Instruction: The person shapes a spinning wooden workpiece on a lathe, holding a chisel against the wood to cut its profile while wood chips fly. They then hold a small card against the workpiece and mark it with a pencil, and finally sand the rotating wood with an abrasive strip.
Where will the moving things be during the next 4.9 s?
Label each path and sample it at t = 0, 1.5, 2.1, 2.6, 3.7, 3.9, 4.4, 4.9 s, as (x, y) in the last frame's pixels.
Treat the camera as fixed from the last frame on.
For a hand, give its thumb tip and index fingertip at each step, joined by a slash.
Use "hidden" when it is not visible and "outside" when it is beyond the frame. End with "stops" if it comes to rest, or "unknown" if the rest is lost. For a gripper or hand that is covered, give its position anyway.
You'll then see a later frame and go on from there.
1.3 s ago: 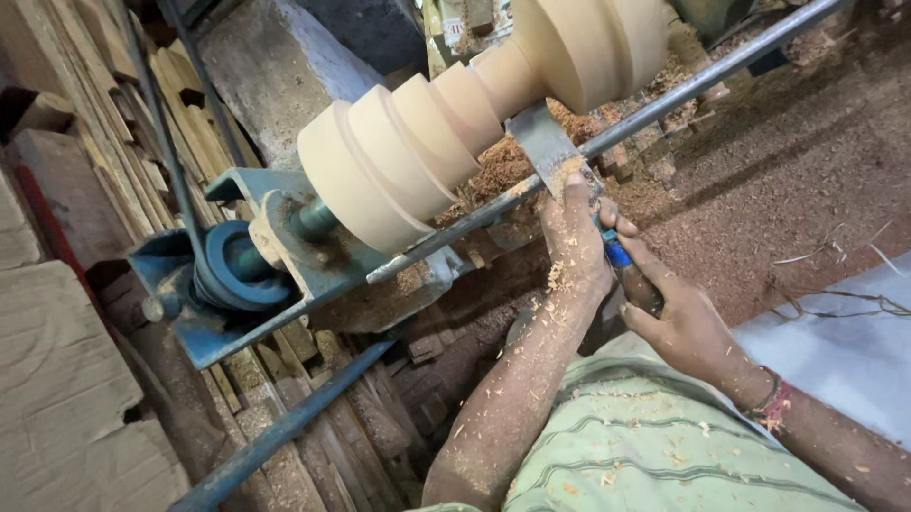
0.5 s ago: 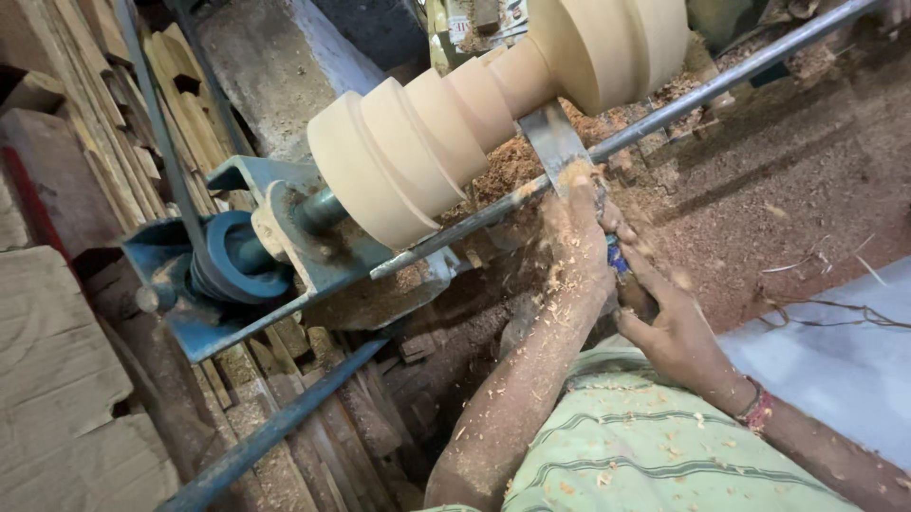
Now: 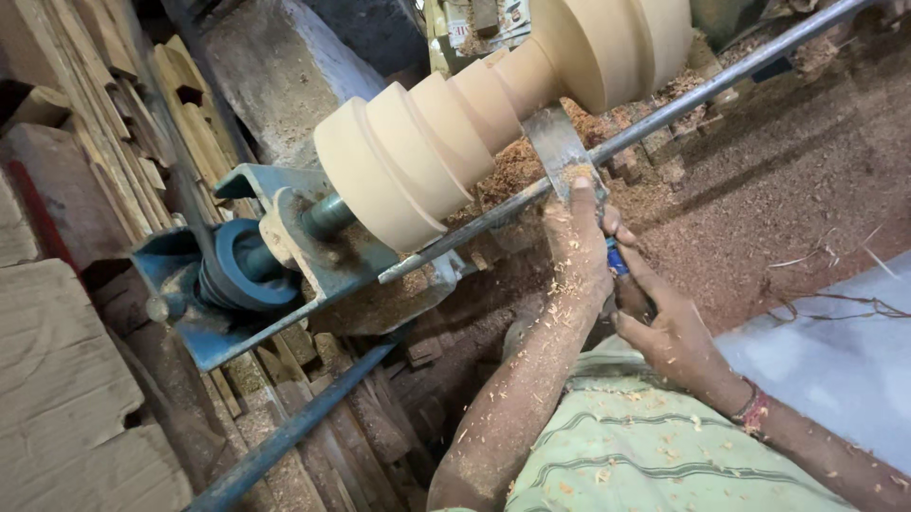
wide flat chisel with blue-banded wooden handle: (599, 218) (605, 220) (602, 220) (595, 222) (598, 224) (591, 225) (591, 220) (704, 303)
left hand: (581, 179)/(595, 194) (589, 176)/(600, 184) (585, 179)/(598, 187) (579, 184)/(592, 197) (585, 179)/(593, 192) (579, 182)/(588, 193) (584, 186)/(599, 197) (619, 286)/(614, 275)
right hand: (620, 321)/(630, 249) (630, 313)/(634, 237) (627, 317)/(633, 244) (619, 321)/(625, 247) (620, 318)/(627, 243) (610, 319)/(620, 245) (619, 317)/(628, 245) (746, 378)/(753, 323)

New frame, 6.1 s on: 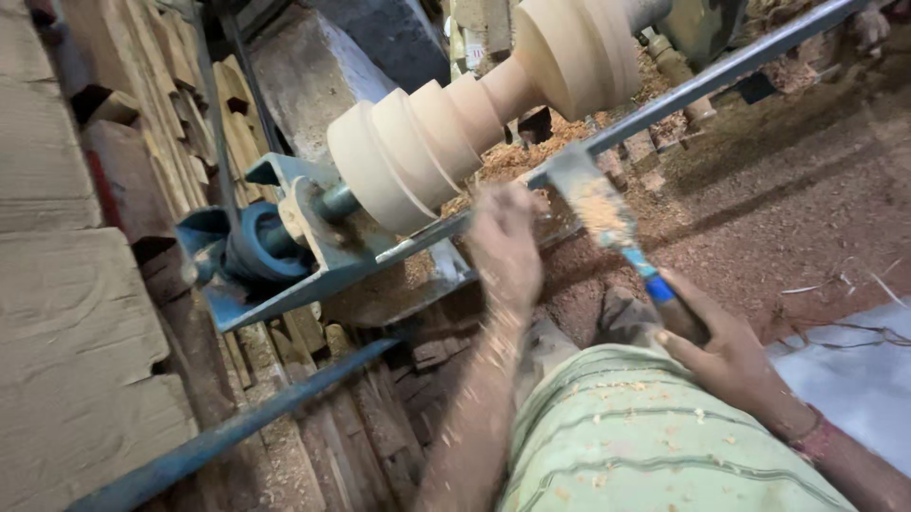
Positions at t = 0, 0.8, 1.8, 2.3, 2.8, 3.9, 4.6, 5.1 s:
wide flat chisel with blue-banded wooden handle: (629, 252) (598, 205) (581, 208) (575, 211) (570, 216) (595, 212) (582, 212) (574, 216)
left hand: (532, 183)/(529, 184) (572, 167)/(595, 173) (564, 166)/(581, 184) (560, 169)/(579, 183) (553, 175)/(568, 185) (579, 171)/(593, 179) (572, 176)/(584, 185) (564, 178)/(577, 186)
right hand: (663, 341)/(671, 272) (629, 289)/(630, 217) (611, 304)/(616, 237) (596, 305)/(605, 240) (593, 308)/(603, 245) (629, 295)/(628, 225) (611, 300)/(612, 232) (598, 306)/(605, 237)

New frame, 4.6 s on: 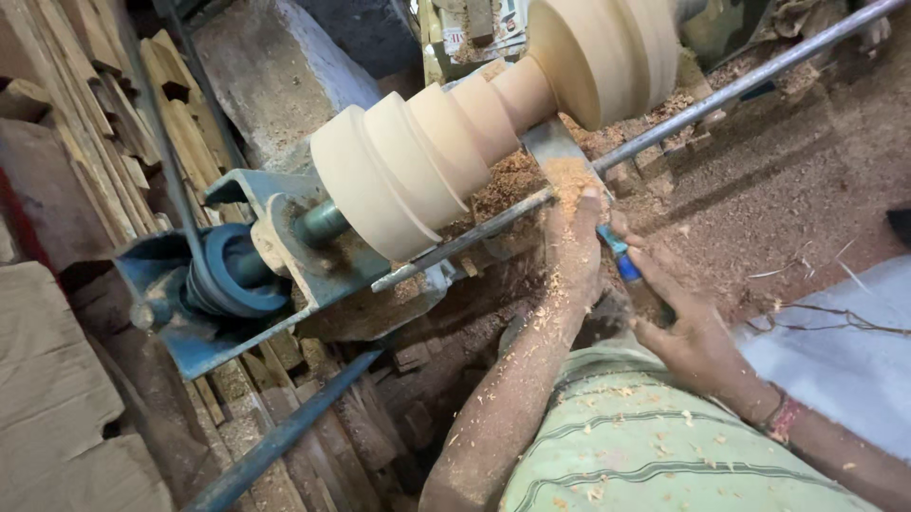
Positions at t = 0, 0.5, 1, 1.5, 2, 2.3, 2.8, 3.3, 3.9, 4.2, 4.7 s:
wide flat chisel with blue-banded wooden handle: (602, 230) (593, 234) (587, 237) (582, 240) (578, 240) (576, 240) (623, 268) (596, 234) (590, 235) (583, 237) (581, 239)
left hand: (591, 191)/(603, 199) (584, 194)/(595, 202) (579, 195)/(589, 209) (576, 201)/(585, 211) (571, 201)/(582, 208) (567, 202)/(576, 211) (625, 237)/(637, 238) (581, 196)/(595, 204) (580, 192)/(588, 205) stops
right hand: (637, 326)/(636, 252) (621, 330)/(627, 257) (608, 331)/(620, 260) (604, 334)/(615, 261) (598, 333)/(609, 261) (597, 333)/(604, 255) (645, 366)/(639, 287) (627, 328)/(630, 254) (616, 330)/(619, 257) (604, 330)/(613, 260) (604, 332)/(609, 260)

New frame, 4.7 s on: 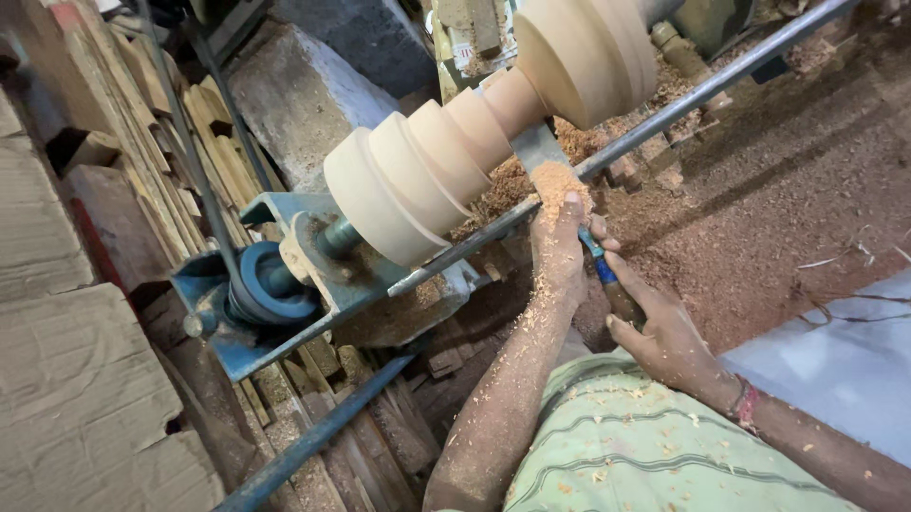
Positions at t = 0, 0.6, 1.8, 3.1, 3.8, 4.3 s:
wide flat chisel with blue-banded wooden handle: (584, 235) (584, 230) (591, 193) (554, 152) stops
left hand: (573, 193)/(585, 204) (576, 193)/(589, 206) (539, 426)/(541, 430) (526, 373)/(524, 375) (570, 304)/(562, 310) (594, 367)/(587, 373)
right hand: (613, 325)/(613, 254) (615, 320)/(619, 251) (626, 259)/(626, 219) (757, 338)/(749, 316) (767, 5)/outside (721, 37)/(723, 28)

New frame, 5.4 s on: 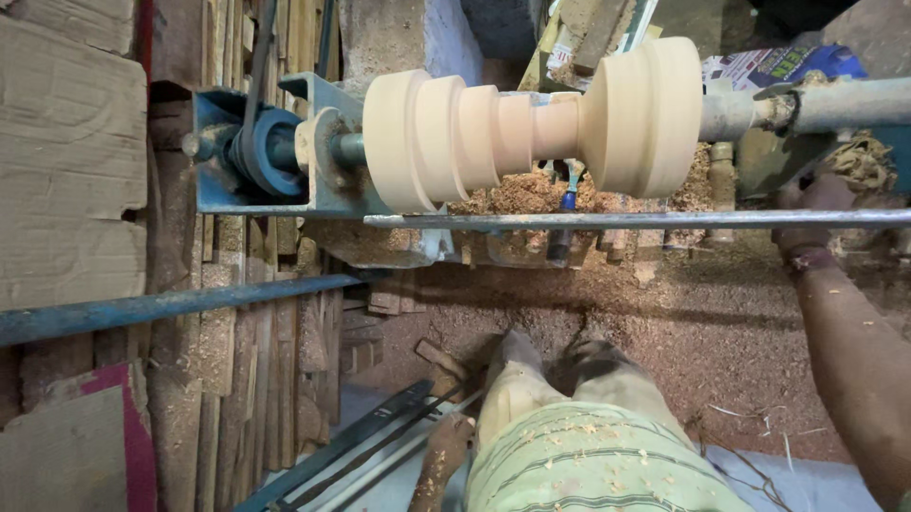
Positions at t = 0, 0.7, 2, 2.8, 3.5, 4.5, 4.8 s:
small white card: hidden (813, 285) (554, 298) (547, 204) (543, 178) (564, 181) (566, 183)
red pencil: hidden hidden (661, 373) (684, 407) (685, 416) (686, 414) (691, 396)
left hand: (476, 415)/(474, 422) (511, 366)/(507, 367) (548, 303)/(560, 302) (538, 206)/(557, 214) (539, 182)/(550, 188) (558, 185)/(573, 191) (558, 186)/(576, 193)
right hand: (775, 163)/(794, 172) (809, 314)/(808, 304) (646, 411)/(635, 401) (636, 417)/(629, 416) (638, 419)/(628, 417) (646, 410)/(634, 402) (657, 390)/(642, 383)

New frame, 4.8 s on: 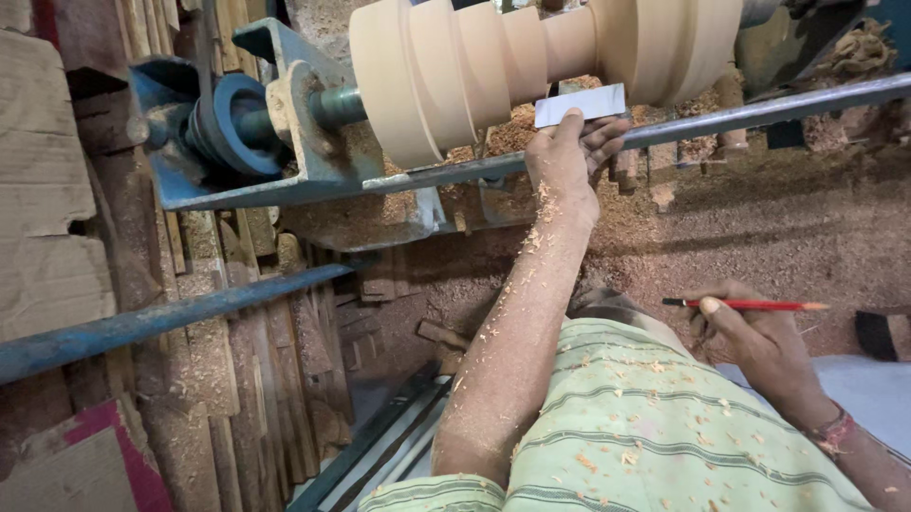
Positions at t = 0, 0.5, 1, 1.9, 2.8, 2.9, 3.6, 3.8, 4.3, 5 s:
small white card: (579, 107) (590, 105) (594, 105) (608, 110) (559, 18) (556, 19) (549, 29) stops
red pencil: (746, 304) (722, 293) (704, 181) (667, 228) (615, 189) (619, 178) (603, 134) (603, 133) (608, 124) (607, 117)
left hand: (572, 111)/(591, 117) (579, 110)/(600, 117) (582, 109)/(604, 111) (595, 114)/(615, 115) (543, 9)/outside (539, 15)/(542, 8) (536, 26)/(537, 17) stops
right hand: (708, 306)/(688, 305) (685, 294)/(679, 288) (667, 181)/(668, 174) (658, 234)/(647, 215) (598, 195)/(592, 172) (598, 170)/(590, 150) (597, 131)/(592, 112) (597, 132)/(590, 115) (603, 115)/(600, 100) (602, 107)/(597, 88)

